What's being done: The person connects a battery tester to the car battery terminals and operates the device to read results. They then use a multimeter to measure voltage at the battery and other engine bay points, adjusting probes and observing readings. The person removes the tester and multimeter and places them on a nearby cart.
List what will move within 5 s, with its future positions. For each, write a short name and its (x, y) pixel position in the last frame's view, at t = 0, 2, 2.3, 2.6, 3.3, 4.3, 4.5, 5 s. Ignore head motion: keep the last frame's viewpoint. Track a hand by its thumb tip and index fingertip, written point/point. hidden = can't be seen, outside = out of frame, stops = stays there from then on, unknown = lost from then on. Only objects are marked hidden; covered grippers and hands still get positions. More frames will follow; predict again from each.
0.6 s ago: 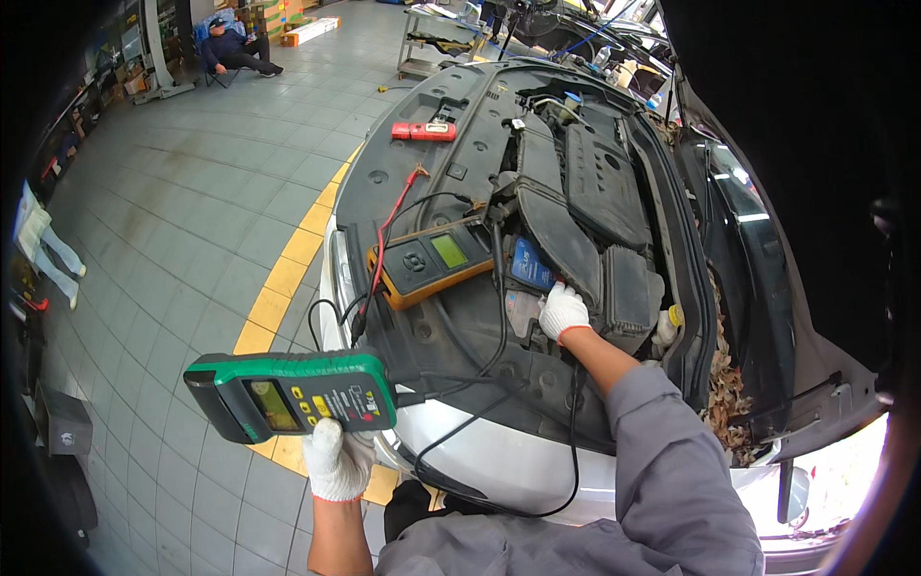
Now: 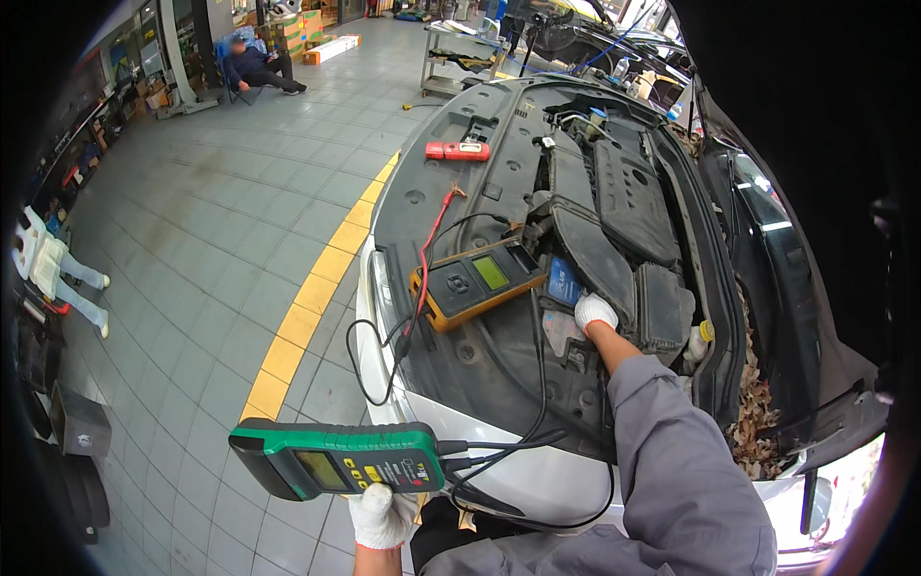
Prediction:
green battery tester with clamp leads: (338, 459) (276, 530) (175, 548) (149, 446) (159, 284) (215, 138) (223, 119) (268, 80)
orange and black meter with leads: (479, 281) (479, 281) (479, 281) (479, 281) (479, 281) (484, 272) (467, 200) (426, 29)
left hand: (379, 489)/(375, 447) (312, 568)/(326, 518) (224, 575)/(193, 511) (158, 482)/(173, 443) (160, 307)/(184, 293) (213, 142)/(226, 142) (221, 122)/(234, 123) (266, 82)/(274, 85)
right hand: (581, 295)/(587, 299) (583, 503)/(574, 440) (324, 460)/(337, 415) (142, 416)/(141, 382) (244, 284)/(293, 267) (486, 304)/(481, 312) (456, 243)/(442, 253) (401, 45)/(404, 60)

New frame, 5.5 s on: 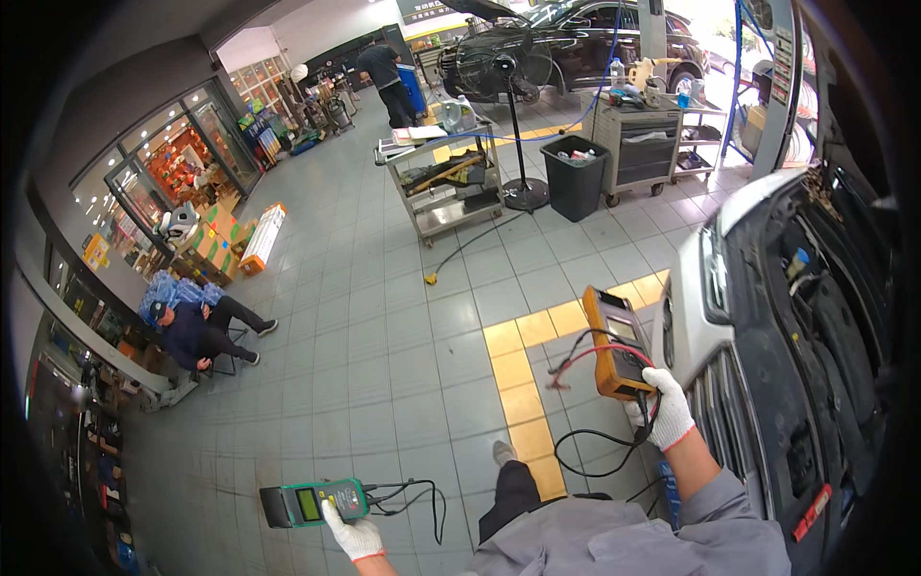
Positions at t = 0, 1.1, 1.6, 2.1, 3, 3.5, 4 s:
green battery tester with clamp leads: (314, 504) (390, 155) (379, 74) (408, 104) (434, 119) (429, 129) (429, 119)
orange and black meter with leads: (619, 343) (479, 123) (453, 85) (434, 70) (437, 118) stops
left hand: (322, 505)/(326, 489) (398, 157)/(398, 157) (377, 78)/(387, 76) (410, 105)/(415, 106) (431, 125)/(430, 122) (427, 130)/(425, 132) (424, 122)/(422, 122)
right hand: (650, 371)/(636, 374) (494, 142)/(493, 146) (464, 99)/(467, 101) (439, 85)/(444, 82) (439, 136)/(451, 140) (452, 151)/(459, 159) (466, 144)/(473, 153)

